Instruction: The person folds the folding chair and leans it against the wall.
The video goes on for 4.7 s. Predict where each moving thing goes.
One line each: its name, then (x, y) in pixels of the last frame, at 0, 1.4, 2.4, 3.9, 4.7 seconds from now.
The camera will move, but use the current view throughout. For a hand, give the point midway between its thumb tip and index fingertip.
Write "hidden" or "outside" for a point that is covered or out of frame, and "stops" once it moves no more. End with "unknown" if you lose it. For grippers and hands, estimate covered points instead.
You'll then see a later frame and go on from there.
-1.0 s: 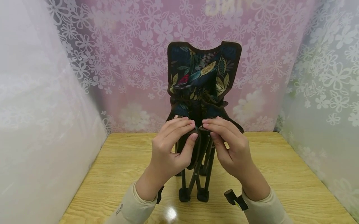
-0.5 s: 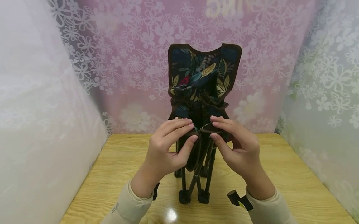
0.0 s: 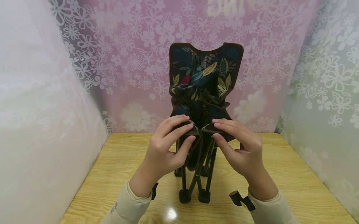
right hand: (220, 131) (215, 125) (214, 125) (216, 127) (218, 126)

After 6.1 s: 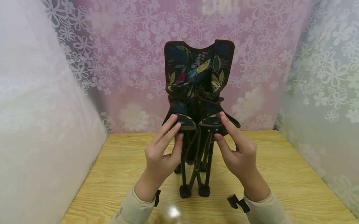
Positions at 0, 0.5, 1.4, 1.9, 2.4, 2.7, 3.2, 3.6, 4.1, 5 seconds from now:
left hand: (184, 129) (182, 129) (181, 135) (183, 138) (184, 142) (184, 144) (185, 147) (186, 149) (186, 153) (185, 156)
right hand: (222, 126) (225, 128) (225, 134) (224, 136) (223, 139) (220, 141) (218, 145) (216, 148) (214, 151) (210, 156)

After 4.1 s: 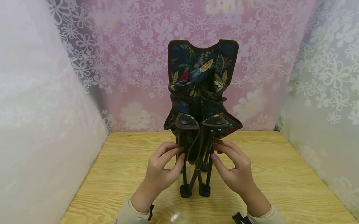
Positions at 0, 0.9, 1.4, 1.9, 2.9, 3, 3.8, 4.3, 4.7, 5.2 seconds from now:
left hand: (187, 152) (187, 156) (186, 157) (185, 158) (189, 166) (190, 167) (193, 173) (194, 177) (194, 180) (195, 182)
right hand: (216, 150) (212, 156) (212, 159) (211, 161) (209, 165) (209, 166) (208, 170) (207, 173) (207, 176) (207, 178)

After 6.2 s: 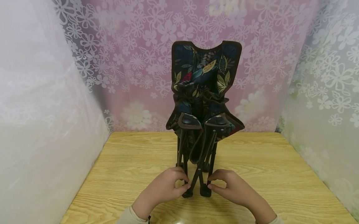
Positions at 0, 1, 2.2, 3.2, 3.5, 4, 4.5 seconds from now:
left hand: (194, 186) (192, 187) (192, 183) (192, 192) (191, 194) stops
right hand: (210, 183) (215, 183) (213, 188) (208, 189) stops

